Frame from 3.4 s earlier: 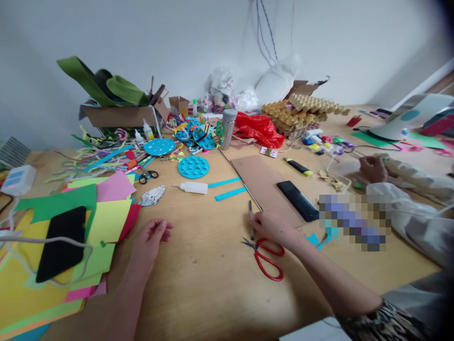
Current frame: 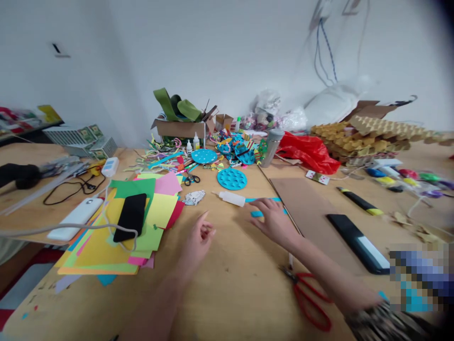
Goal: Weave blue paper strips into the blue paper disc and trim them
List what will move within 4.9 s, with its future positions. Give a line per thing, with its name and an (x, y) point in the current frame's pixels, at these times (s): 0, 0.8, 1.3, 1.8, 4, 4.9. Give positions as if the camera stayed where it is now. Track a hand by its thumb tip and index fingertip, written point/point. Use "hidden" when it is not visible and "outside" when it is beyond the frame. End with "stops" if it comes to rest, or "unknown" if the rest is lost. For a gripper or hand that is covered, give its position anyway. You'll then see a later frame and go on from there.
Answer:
white glue bottle: (232, 198) (245, 187) (257, 187) stops
black smartphone: (131, 217) (131, 217) (131, 217) (131, 217) outside (71, 291)
left hand: (213, 230)/(210, 212) (212, 229)/(209, 215) (210, 230)/(209, 214) (188, 293)/(196, 273) outside (62, 324)/(54, 287)
right hand: (249, 216)/(249, 206) (251, 193)/(244, 184) (262, 192)/(253, 183) (229, 203)/(225, 196) (99, 278)/(104, 244) (111, 253)/(122, 233)

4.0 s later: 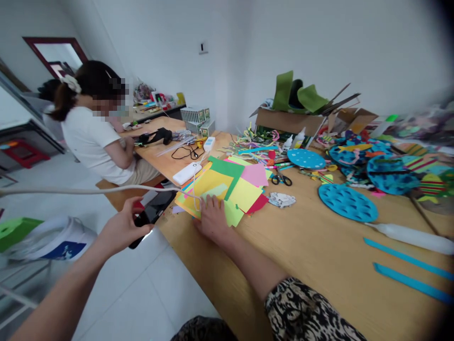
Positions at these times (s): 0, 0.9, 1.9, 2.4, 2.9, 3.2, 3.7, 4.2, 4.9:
black smartphone: (151, 214) (181, 216) (180, 212) (179, 211) (180, 216) (181, 215) (174, 220) stops
golden yellow paper sheet: (206, 185) (206, 185) (206, 185) (206, 185) (206, 185) (206, 185) (206, 185) (206, 185) (259, 190)
small pale green paper strip: (215, 191) (215, 191) (215, 191) (215, 191) (215, 191) (215, 191) (218, 191) (245, 178) (253, 178)
left hand: (153, 222)/(144, 199) (174, 232)/(174, 208) (175, 227)/(171, 202) (175, 224)/(170, 201) (175, 230)/(172, 206) (177, 228)/(172, 206) (236, 227)/(236, 225) (227, 199)/(226, 195) (262, 218)/(270, 210)
right hand: (195, 219)/(201, 198) (203, 206)/(211, 197) (210, 211)/(217, 198) (233, 231)/(233, 219) (233, 234)/(231, 221) (233, 220)/(230, 214) (224, 194)/(221, 194) (252, 172)/(254, 171) (260, 189)/(261, 189)

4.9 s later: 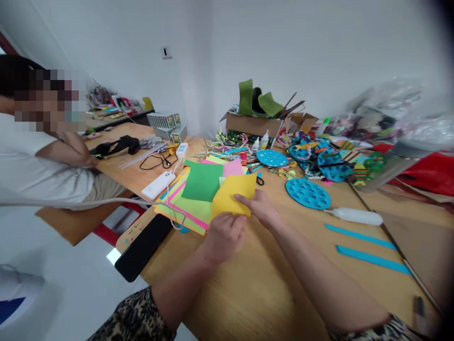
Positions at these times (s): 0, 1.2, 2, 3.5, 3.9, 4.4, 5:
golden yellow paper sheet: (233, 197) (264, 270) (278, 323) stops
pale yellow paper sheet: (229, 196) (229, 196) (230, 197) (298, 222) (286, 285) (278, 279) (266, 268)
left hand: (240, 225)/(246, 216) (231, 230)/(240, 212) (239, 236)/(249, 224) (232, 220)/(229, 204) (234, 226)/(238, 217) (246, 247)/(245, 241) (244, 254)/(246, 252)
right hand: (235, 194)/(236, 194) (265, 223)/(273, 230) (234, 189)/(238, 186) (300, 212)/(306, 209) (281, 259)/(277, 251) (282, 256)/(275, 233) (226, 194)/(230, 201)

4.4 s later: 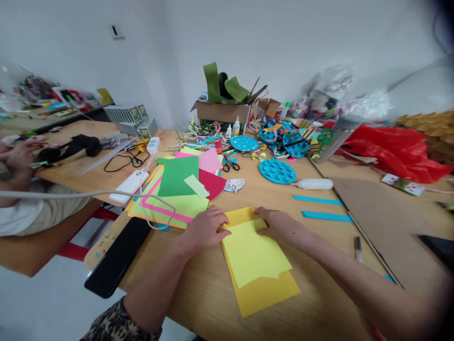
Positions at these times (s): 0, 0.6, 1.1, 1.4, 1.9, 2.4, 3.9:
pale yellow paper sheet: (254, 253) (241, 246) (241, 246) (241, 246) (241, 246) hidden hidden
green paper sheet: (178, 176) (178, 176) (179, 160) (207, 150) (262, 219) (257, 253) (251, 292)
dark red paper piece: (212, 184) (212, 184) (212, 184) (212, 184) (212, 184) (212, 184) (255, 245)
small pale green paper strip: (196, 187) (196, 187) (190, 177) (198, 181) stops
left hand: (228, 232)/(227, 226) (228, 238)/(229, 236) (228, 239)/(228, 235) (228, 238)/(229, 235) (222, 226)/(222, 232) (232, 234)/(229, 240) (234, 237)/(233, 240)
right hand: (261, 231)/(254, 213) (204, 184)/(209, 190) (196, 164)/(197, 163) (226, 145)/(225, 144) (272, 207)/(280, 205) (258, 217)/(267, 219) (273, 254)/(286, 264)

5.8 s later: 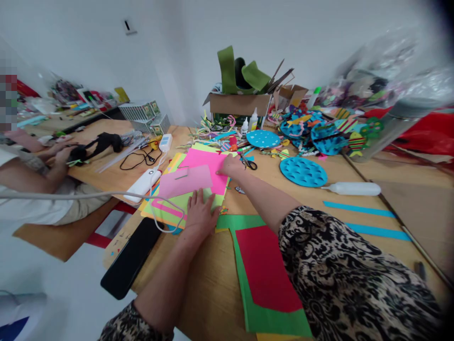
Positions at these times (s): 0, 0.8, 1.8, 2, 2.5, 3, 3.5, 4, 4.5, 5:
hot pink paper sheet: (207, 167) (214, 158) (317, 255) (312, 303) (280, 290) stops
light pink paper piece: (185, 181) (185, 181) (185, 181) (185, 181) (185, 181) (191, 176) (195, 185) (195, 184) (191, 185) (194, 180)
left hand: (219, 208)/(213, 195) (216, 209)/(212, 195) (216, 208)/(211, 195) (216, 209)/(211, 195) (212, 208)/(210, 195) (189, 200)/(186, 184) (188, 193)/(181, 184) (192, 192)/(186, 186) (193, 192)/(187, 186) (199, 192)/(190, 183)
right hand: (216, 174)/(229, 158) (236, 151)/(233, 145) (309, 213)/(316, 217) (305, 235)/(315, 239) (218, 181)/(223, 172) (212, 173)/(213, 172) (213, 188)/(217, 188) (204, 192)/(211, 191) (200, 196)/(203, 191) (202, 196)/(204, 187)

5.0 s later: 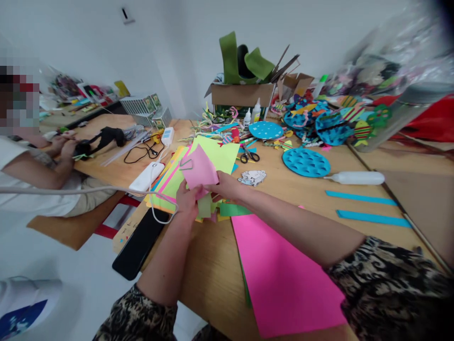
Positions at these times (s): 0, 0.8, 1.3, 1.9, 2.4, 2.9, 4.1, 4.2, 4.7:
hot pink paper sheet: (284, 275) (284, 275) (297, 276) (298, 279) (289, 282) stops
light pink paper piece: (199, 168) (205, 180) (208, 180) (209, 180) (194, 178) (180, 176) (183, 175) stops
lime green paper sheet: (220, 157) (220, 157) (220, 157) (220, 157) (220, 157) hidden (271, 172) (288, 198) (297, 275)
left hand: (203, 183)/(194, 175) (203, 189)/(181, 172) (204, 189)/(184, 171) (205, 190)/(185, 171) unknown
right hand: (205, 187)/(207, 179) (288, 319)/(265, 286) (299, 293)/(276, 281) (297, 301)/(278, 290) (298, 295)/(281, 270) unknown

